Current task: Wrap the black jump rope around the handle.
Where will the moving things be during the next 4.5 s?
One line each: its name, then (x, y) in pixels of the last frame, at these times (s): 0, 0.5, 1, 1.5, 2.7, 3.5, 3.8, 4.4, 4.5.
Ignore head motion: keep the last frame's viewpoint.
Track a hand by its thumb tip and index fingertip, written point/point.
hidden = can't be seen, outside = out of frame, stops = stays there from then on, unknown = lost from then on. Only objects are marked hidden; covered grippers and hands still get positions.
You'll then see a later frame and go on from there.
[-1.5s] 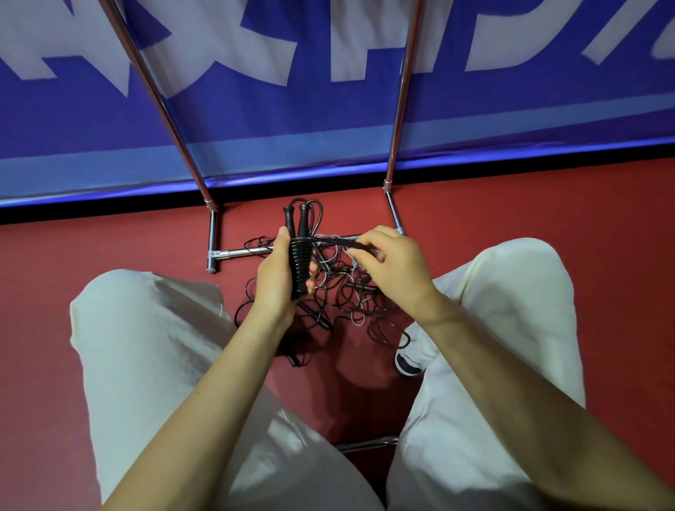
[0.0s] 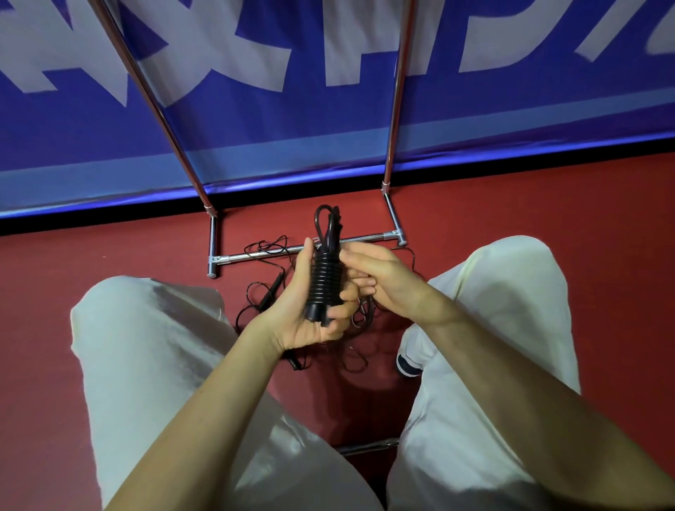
black jump rope: (325, 274) (329, 274) (304, 253) (322, 268) (317, 262) (331, 275) (320, 271) stops
left hand: (316, 238)/(349, 299) (320, 242)/(352, 274) (290, 227)/(326, 259) (323, 234)/(336, 301) (301, 229)/(339, 254) (316, 239)/(351, 276) (308, 233)/(341, 260) (300, 231)/(343, 259) (300, 231)/(344, 263)
right hand: (337, 253)/(323, 255) (332, 254)/(342, 256) (341, 246)/(345, 255) (338, 252)/(320, 247) (345, 236)/(350, 246) (330, 250)/(350, 256) (340, 253)/(339, 245) (341, 243)/(346, 258) (339, 246)/(342, 258)

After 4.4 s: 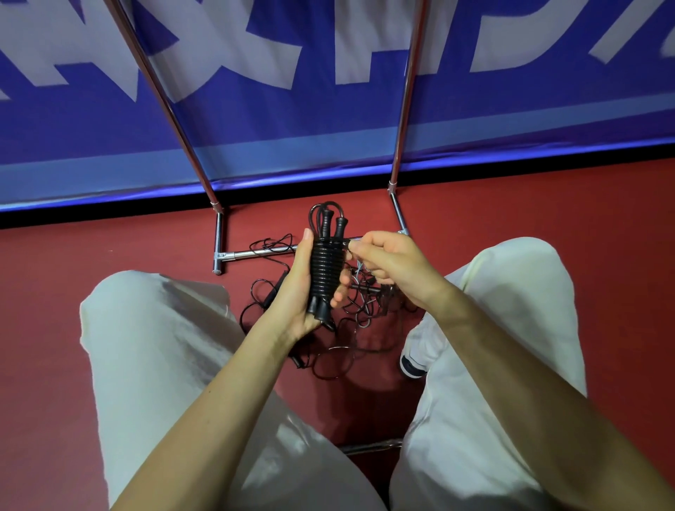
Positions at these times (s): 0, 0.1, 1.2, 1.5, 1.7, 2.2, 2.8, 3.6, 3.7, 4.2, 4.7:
black jump rope: (326, 267) (327, 269) (318, 254) (333, 269) (339, 271) (341, 278) (325, 265) (338, 285) (341, 276) (321, 270) (321, 266)
left hand: (308, 230)/(352, 259) (308, 230)/(352, 263) (304, 224)/(338, 267) (338, 235)/(359, 291) (324, 236)/(356, 294) (325, 246)/(357, 281) (313, 236)/(348, 259) (336, 242)/(367, 304) (330, 240)/(374, 282) (305, 233)/(338, 266) (307, 231)/(337, 263)
right hand: (350, 243)/(354, 258) (347, 246)/(350, 258) (351, 238)/(360, 251) (349, 250)/(330, 239) (353, 246)/(335, 240) (343, 250)/(354, 257) (354, 246)/(351, 265) (341, 257)/(340, 257) (342, 249)/(358, 256) (355, 257)/(346, 249) (362, 250)/(350, 262)

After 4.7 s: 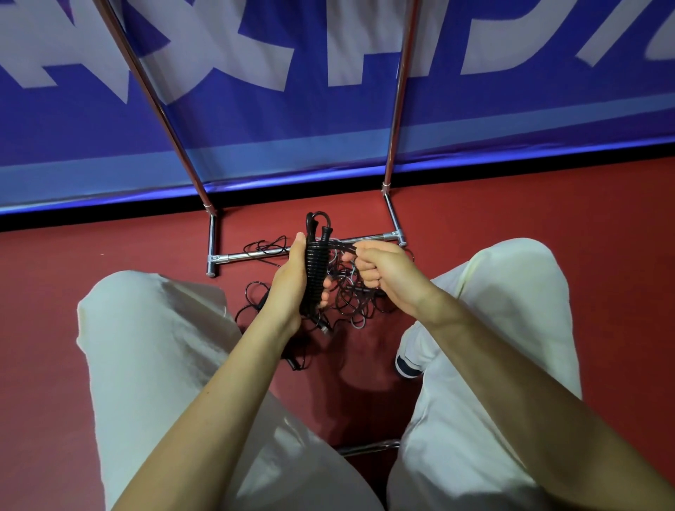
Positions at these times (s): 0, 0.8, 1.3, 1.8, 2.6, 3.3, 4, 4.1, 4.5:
black jump rope: (315, 267) (335, 286) (340, 279) (333, 288) (330, 283) (337, 284) (329, 276) (332, 286) (337, 284)
left hand: (301, 232)/(332, 264) (322, 237)/(355, 307) (325, 247)/(356, 283) (321, 241)/(358, 291) (320, 234)/(349, 287) (321, 244)/(360, 287) (315, 232)/(348, 282) (321, 236)/(347, 297) (323, 237)/(369, 279)
right hand: (356, 251)/(344, 263) (345, 252)/(339, 252) (344, 245)/(362, 259) (354, 259)/(360, 266) (348, 244)/(335, 244) (334, 255)/(353, 259) (347, 244)/(353, 256) (346, 250)/(331, 252) (345, 254)/(346, 253)

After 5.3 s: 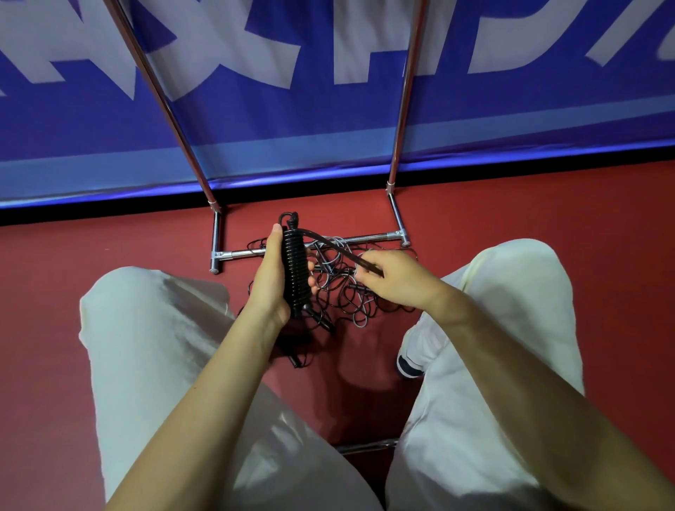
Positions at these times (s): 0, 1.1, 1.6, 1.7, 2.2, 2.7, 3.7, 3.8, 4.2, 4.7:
black jump rope: (295, 268) (310, 279) (315, 271) (318, 272) (325, 277) (337, 284) (331, 290) (332, 298) (334, 285) (327, 284)
left hand: (280, 221)/(306, 255) (295, 239)/(327, 266) (301, 228)/(332, 262) (305, 227)/(337, 260) (330, 232)/(345, 278) (325, 242)/(360, 283) (329, 236)/(353, 301) (333, 236)/(355, 310) (327, 234)/(359, 292) (317, 238)/(346, 276)
right hand: (358, 272)/(365, 280) (329, 263)/(335, 237) (337, 239)/(331, 249) (346, 236)/(343, 244) (342, 234)/(336, 232) (340, 250)/(362, 258) (342, 252)/(327, 249) (341, 260)/(335, 269) (337, 264)/(334, 263) (338, 258)/(345, 265)

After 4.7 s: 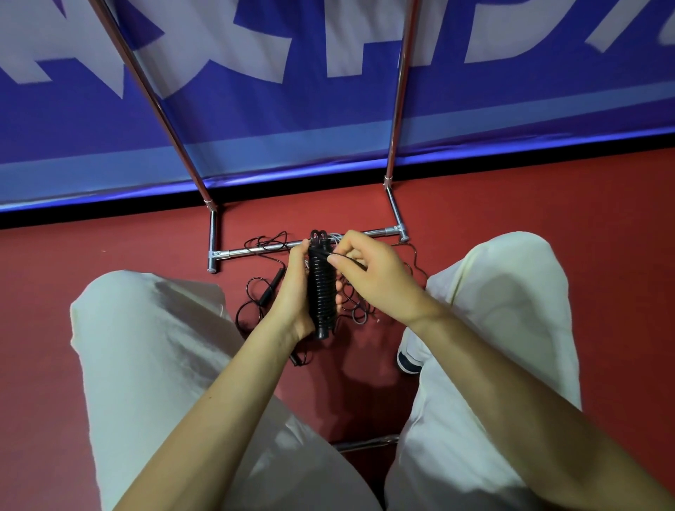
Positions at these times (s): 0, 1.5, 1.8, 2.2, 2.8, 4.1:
black jump rope: (322, 284) (328, 286) (334, 276) (312, 275) (324, 283) (334, 280)
left hand: (311, 237)/(341, 275) (304, 229)/(357, 280) (316, 243)/(350, 275) (298, 228)/(332, 265) (317, 232)/(343, 295) (330, 239)/(361, 275)
right hand: (333, 258)/(339, 265) (331, 259)/(326, 252) (333, 246)/(357, 253) (340, 256)/(333, 266) (341, 244)/(319, 235) (369, 220)/(353, 219)

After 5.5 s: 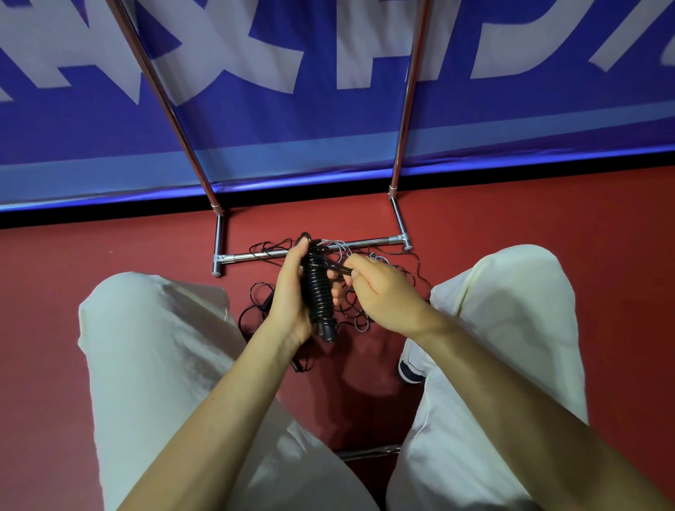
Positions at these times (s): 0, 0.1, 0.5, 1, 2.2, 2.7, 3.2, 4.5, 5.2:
black jump rope: (319, 290) (315, 287) (312, 289) (306, 285) (329, 290) (325, 293) (324, 281) (340, 283) (333, 297)
left hand: (306, 235)/(335, 265) (286, 230)/(332, 250) (295, 242)/(317, 266) (292, 230)/(324, 253) (333, 251)/(350, 264) (310, 257)/(342, 269) (309, 246)/(338, 251) (321, 249)/(351, 276) (334, 231)/(360, 295)
right hand: (356, 271)/(350, 286) (355, 270)/(360, 286) (347, 258)/(372, 281) (352, 265)/(356, 288) (344, 262)/(341, 262) (330, 263)/(338, 260) (323, 268)/(329, 245) (362, 228)/(365, 240) (347, 250)/(325, 252)

